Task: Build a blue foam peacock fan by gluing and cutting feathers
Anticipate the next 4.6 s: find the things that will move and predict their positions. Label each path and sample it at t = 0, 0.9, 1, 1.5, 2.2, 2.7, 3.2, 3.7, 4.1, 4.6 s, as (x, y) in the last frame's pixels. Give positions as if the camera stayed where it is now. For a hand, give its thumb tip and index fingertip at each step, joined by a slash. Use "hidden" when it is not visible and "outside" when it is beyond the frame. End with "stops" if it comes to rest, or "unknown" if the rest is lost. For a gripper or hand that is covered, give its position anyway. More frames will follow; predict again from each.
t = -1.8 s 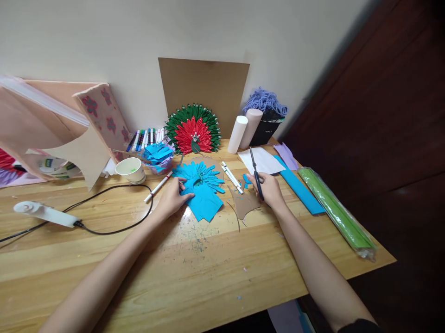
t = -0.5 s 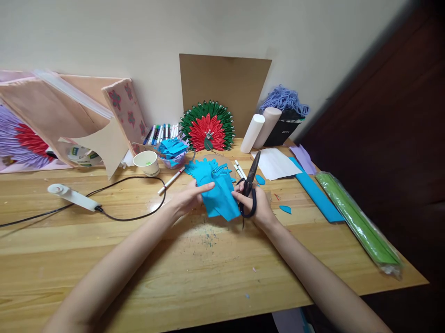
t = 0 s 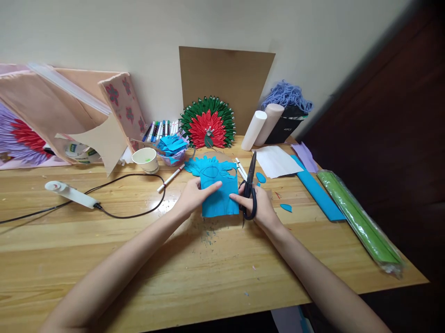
black scissors: (249, 187) (255, 185) (256, 185) (253, 185) (252, 186) (251, 188) (249, 188) (238, 193) (227, 207) (227, 206)
blue sheet with drawn outlines: (220, 192) (221, 193) (222, 191) (223, 192) (222, 191) (224, 194) (220, 192) (196, 163) stops
left hand: (223, 185)/(220, 186) (225, 195)/(222, 190) (224, 189)/(224, 192) (224, 188)/(222, 194) (220, 186)/(215, 195) (228, 199)/(225, 195) (229, 203)/(225, 193) (209, 174)/(203, 165) stops
right hand: (229, 194)/(240, 193) (235, 190)/(244, 191) (237, 189)/(245, 190) (233, 191)/(243, 192) (233, 192)/(241, 193) (230, 196)/(243, 194) (229, 196)/(241, 193) (253, 194)/(223, 207) (241, 214)/(220, 226) (241, 214)/(222, 224)

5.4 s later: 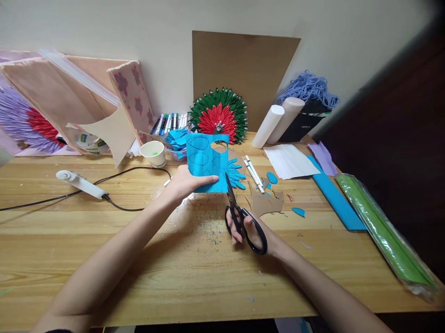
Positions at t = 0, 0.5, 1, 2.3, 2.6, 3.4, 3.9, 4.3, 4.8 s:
black scissors: (235, 207) (236, 207) (235, 208) (231, 214) (230, 211) (221, 199) (216, 203) (217, 204) (211, 207)
blue sheet with drawn outlines: (208, 163) (208, 163) (214, 166) (220, 175) (219, 175) (207, 171) (202, 178) (203, 179) (201, 184)
left hand: (219, 177)/(213, 165) (215, 176)/(211, 168) (219, 181)/(214, 173) (213, 177)/(204, 178) (211, 177)/(200, 177) (193, 166)/(197, 157) unknown
right hand: (249, 220)/(230, 226) (240, 220)/(234, 223) (242, 218)/(230, 224) (247, 225)/(231, 233) (240, 222)/(231, 231) (230, 209)/(224, 217) (223, 216)/(221, 221) (222, 217)/(220, 223) (212, 217)/(213, 223)

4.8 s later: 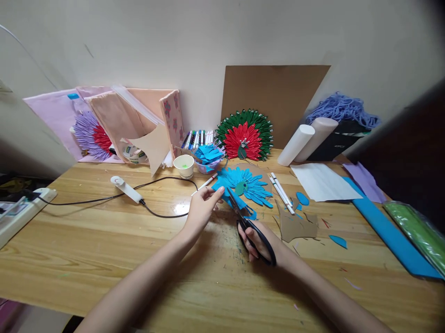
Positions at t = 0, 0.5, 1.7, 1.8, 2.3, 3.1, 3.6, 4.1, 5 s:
black scissors: (243, 221) (232, 223) (234, 227) (233, 226) (232, 224) (229, 218) (228, 214) (221, 209) (220, 209)
blue sheet with drawn outlines: (232, 197) (227, 202) (230, 207) (231, 206) (229, 202) (217, 205) (216, 201) (214, 197) (214, 197)
left hand: (225, 187)/(222, 194) (214, 189)/(212, 194) (219, 195)/(216, 201) (219, 196)/(216, 202) (217, 194)/(214, 201) (208, 192)/(209, 193) (207, 190)/(208, 187) (205, 187)/(204, 180) (202, 185)/(199, 175)
right hand: (246, 231)/(243, 238) (234, 229)/(235, 242) (245, 228)/(233, 251) (245, 227)/(232, 250) (237, 229)/(233, 246) (239, 212)/(237, 248) (231, 207)/(232, 239) (228, 209)/(223, 232) (222, 215)/(223, 227)

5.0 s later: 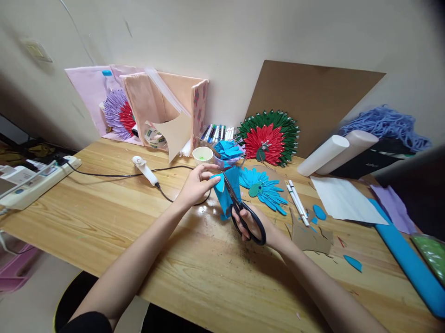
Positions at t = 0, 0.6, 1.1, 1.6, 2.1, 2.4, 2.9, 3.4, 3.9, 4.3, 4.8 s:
black scissors: (237, 204) (241, 200) (278, 196) (334, 208) (308, 208) (282, 213) (289, 210) (296, 214) (300, 215) (308, 213) (299, 209)
blue sheet with drawn outlines: (229, 192) (221, 197) (221, 197) (220, 198) (228, 197) (238, 202) (245, 208) (248, 211) (254, 206) (260, 195) (260, 197)
blue teardrop cutout: (220, 183) (213, 174) (243, 183) (278, 194) (321, 208) stops
left hand: (222, 178)/(219, 168) (220, 174)/(216, 164) (235, 188)/(231, 180) (221, 187)/(210, 175) (229, 183)/(220, 185) (234, 184)/(228, 186) (248, 209)/(238, 200) (250, 210)/(239, 200) (259, 208)/(247, 204) (268, 192)/(250, 193) (264, 185)/(251, 187)
right hand: (241, 211)/(236, 222) (244, 205)/(235, 216) (261, 196)/(264, 198) (326, 205)/(326, 214) (294, 202)/(291, 206) (268, 211)/(267, 215) (267, 213)/(275, 208) (274, 211)/(279, 213) (276, 212)/(283, 212) (292, 202)/(289, 202) (278, 206)/(281, 208)

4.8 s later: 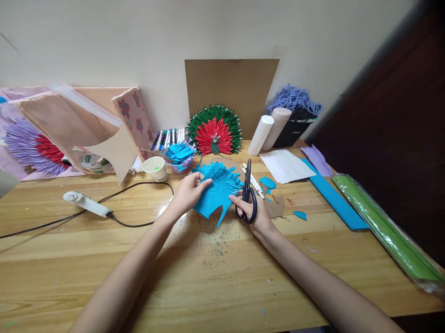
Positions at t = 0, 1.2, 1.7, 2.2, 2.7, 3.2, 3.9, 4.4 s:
left hand: (213, 180)/(204, 186) (214, 188)/(205, 190) (215, 186)/(205, 190) (216, 192)/(206, 183) (213, 184)/(206, 186) (214, 185)/(208, 184) (214, 184)/(201, 191) (202, 183)/(215, 184)

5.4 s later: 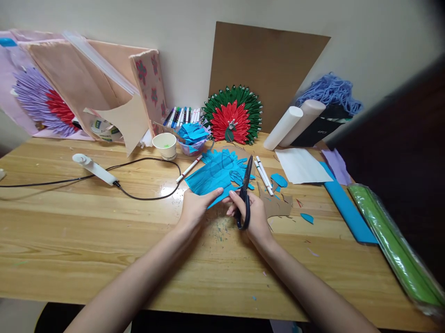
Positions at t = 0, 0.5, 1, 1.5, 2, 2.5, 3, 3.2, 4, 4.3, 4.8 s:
black scissors: (244, 192) (214, 193) (212, 190) (213, 190) (215, 194) (217, 195) (217, 196) (216, 195) (218, 196) stops
blue sheet with drawn outlines: (213, 177) (186, 163) (188, 166) (185, 166) (185, 168) (187, 168) (189, 169) (192, 171) (192, 171) (195, 170) (198, 172)
left hand: (224, 187)/(215, 177) (197, 170)/(190, 162) (198, 172)/(190, 164) (196, 171)/(190, 164) (194, 173)/(189, 165) (195, 176)/(191, 165) (196, 179)/(195, 166) (199, 181)/(199, 168) (196, 182)/(197, 170) (190, 178)/(190, 178) (192, 175)/(186, 182)
right hand: (231, 191)/(231, 195) (222, 193)/(210, 212) (221, 190)/(205, 208) (219, 193)/(212, 209) (221, 199)/(219, 211) (219, 200)/(223, 212) (229, 197)/(221, 216) (230, 196)/(221, 216) (222, 202)/(224, 214) (219, 203)/(226, 213) (230, 203)/(222, 219)

